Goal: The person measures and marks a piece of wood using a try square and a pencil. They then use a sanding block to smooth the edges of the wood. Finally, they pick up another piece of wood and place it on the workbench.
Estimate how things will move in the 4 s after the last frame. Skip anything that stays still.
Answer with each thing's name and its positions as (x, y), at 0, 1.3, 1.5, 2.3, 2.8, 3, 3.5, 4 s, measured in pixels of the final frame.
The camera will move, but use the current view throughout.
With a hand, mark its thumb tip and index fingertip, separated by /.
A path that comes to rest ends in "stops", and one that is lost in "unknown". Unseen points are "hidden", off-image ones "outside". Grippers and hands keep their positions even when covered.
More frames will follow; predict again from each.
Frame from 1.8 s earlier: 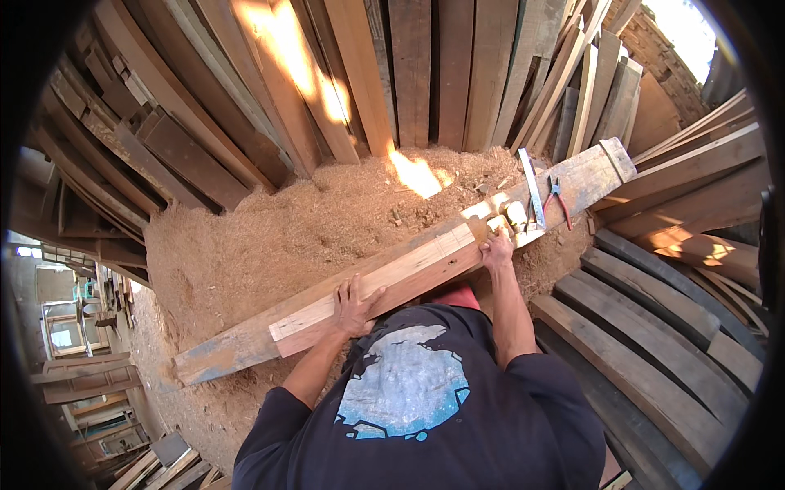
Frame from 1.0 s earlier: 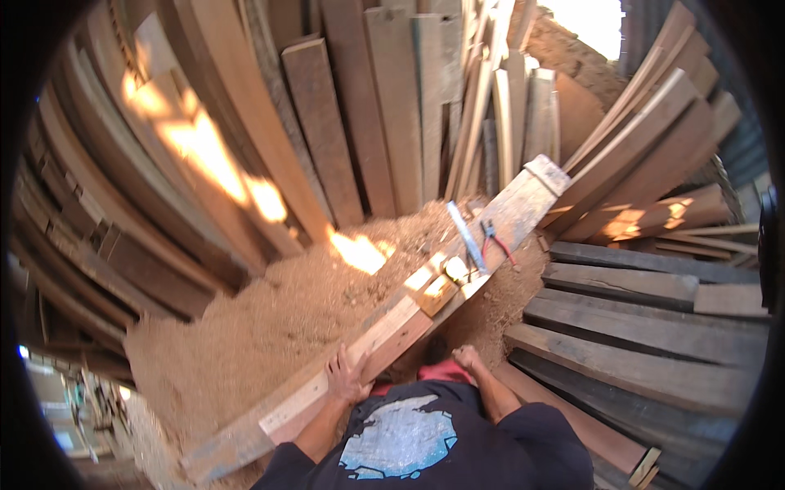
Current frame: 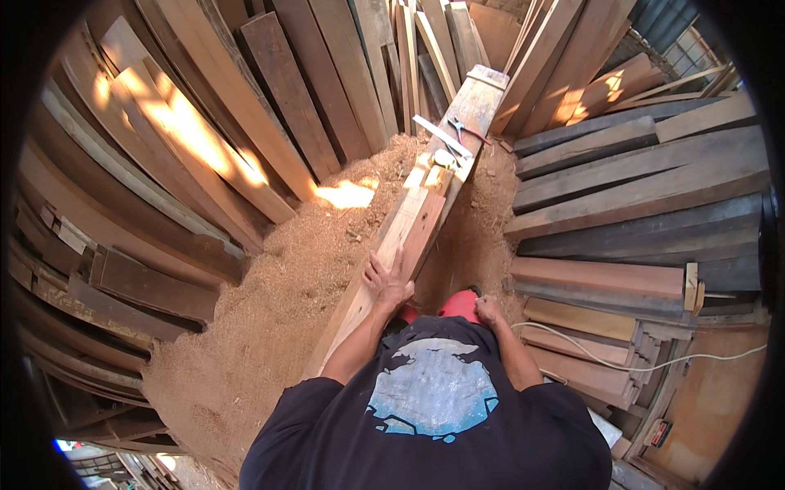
left hand: (408, 285)/(398, 248) (412, 292)/(397, 268) (412, 291)/(399, 266) (413, 290)/(398, 255) (409, 303)/(397, 267) (410, 303)/(398, 266) (407, 305)/(397, 269) (407, 295)/(395, 261)
right hand: (475, 299)/(475, 309) (488, 317)/(491, 322) (476, 307)/(479, 312) (491, 238)/(495, 251) (460, 157)/(463, 165) (443, 178)/(446, 183) (450, 175)/(452, 180) (491, 274)/(492, 279)

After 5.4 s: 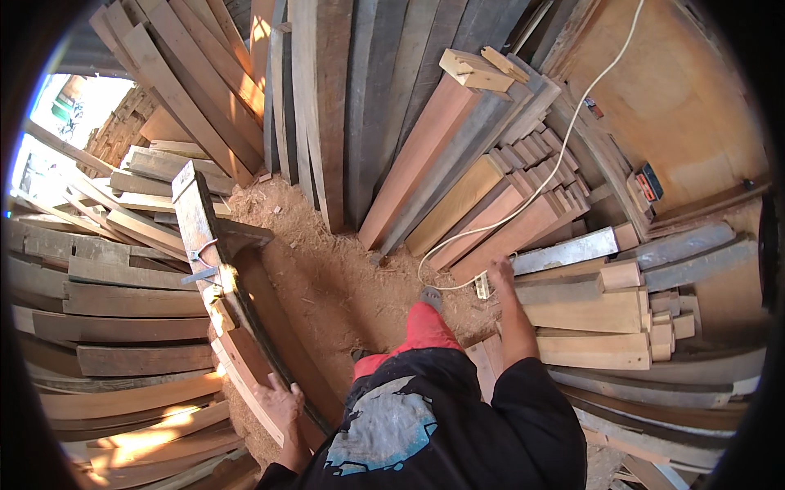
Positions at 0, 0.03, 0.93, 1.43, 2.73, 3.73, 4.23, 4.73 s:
wooden plank with a dark stripe: (482, 223) (482, 223) (492, 223) (471, 236) (340, 309) (334, 387) (305, 385) (251, 428)
left hand: (294, 389)/(270, 374) (304, 385)/(283, 371) (384, 370)/(376, 367) (384, 348)/(375, 346) (364, 337)/(343, 324) (337, 406)/(341, 401) (315, 413)/(315, 412) (267, 447)/(262, 448)
right hand: (490, 260)/(494, 262) (495, 253)/(500, 254) (513, 214)/(530, 206) (482, 245)/(495, 230) (341, 310)/(298, 275) (272, 307)/(275, 302) (247, 309)/(249, 307) (248, 330)/(243, 314)

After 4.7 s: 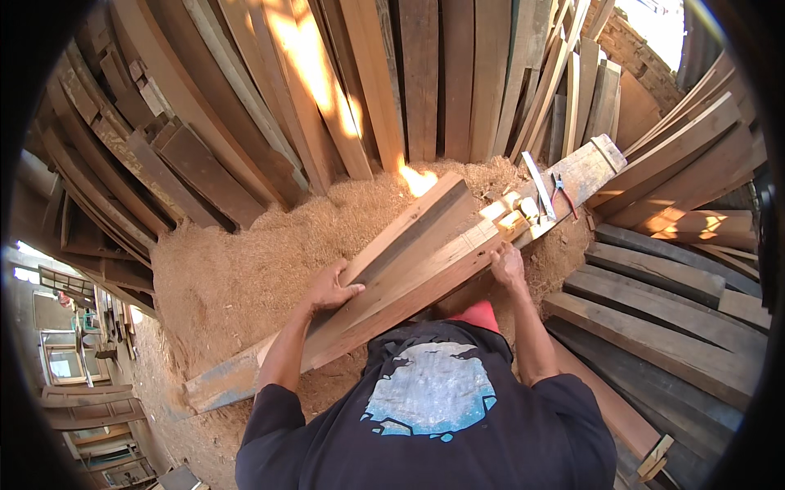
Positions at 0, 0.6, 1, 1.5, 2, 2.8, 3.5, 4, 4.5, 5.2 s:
wooden plank with a dark stripe: (383, 266) (385, 249) (393, 260) (393, 267) (379, 283) (396, 275) (401, 284) (400, 288) (387, 281) (388, 282)
left hand: (363, 291)/(350, 272) (380, 273)/(367, 255) (394, 284)/(381, 266) (400, 283)/(385, 267) (307, 331)/(299, 332) (304, 335)/(308, 340) (299, 340)/(305, 345) (300, 346)/(306, 351) (295, 345)/(307, 343) (304, 341)/(307, 347)
right hand: (491, 254)/(503, 243) (477, 274)/(500, 251) (474, 277)/(500, 254) (485, 227)/(499, 214) (481, 206)/(493, 211) (508, 192)/(507, 200) (489, 182)/(491, 195) (478, 183)/(479, 190) (485, 191)/(488, 195) (486, 188)/(494, 190)

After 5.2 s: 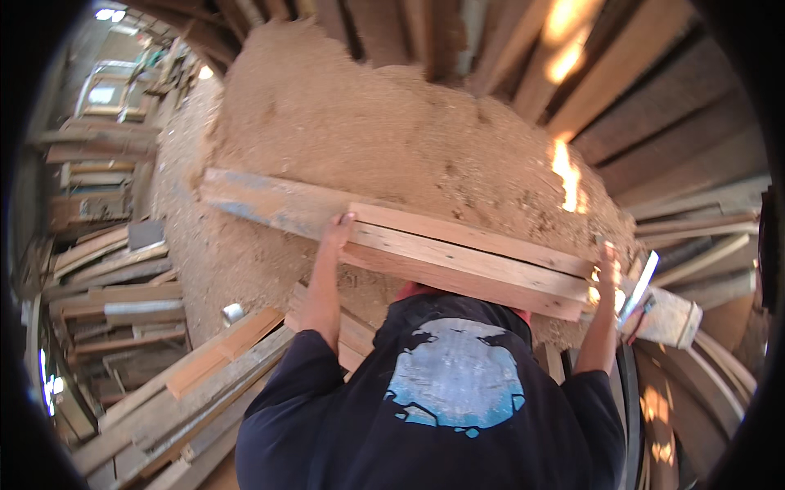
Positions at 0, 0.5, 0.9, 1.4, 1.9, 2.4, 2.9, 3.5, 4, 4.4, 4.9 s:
wooden plank with a dark stripe: (472, 238) (479, 234) (490, 243) (514, 246) stops
metal try square: (638, 292) (638, 292) (638, 292) (638, 292) (638, 292) (638, 292) (640, 300) (630, 325) (579, 293) (575, 274) (578, 273)
left hand: (353, 213)/(349, 218) (469, 244)/(472, 201) (495, 289)/(521, 248) (516, 277)/(541, 228) (508, 305)/(545, 272) (502, 314)/(539, 278) (504, 317)/(540, 283) (515, 306)/(550, 275) (515, 308)/(546, 279) (518, 324)/(560, 295) (523, 317)/(556, 302)
right hand: (609, 245)/(610, 249) (578, 276)/(587, 271) (573, 316)/(582, 316) (591, 339)/(593, 342) (611, 306)/(613, 310) (611, 325)/(611, 337) (610, 333)/(606, 338) (593, 350)/(587, 352) (543, 329)/(542, 330) (544, 313)/(542, 318) (537, 315)/(539, 317)

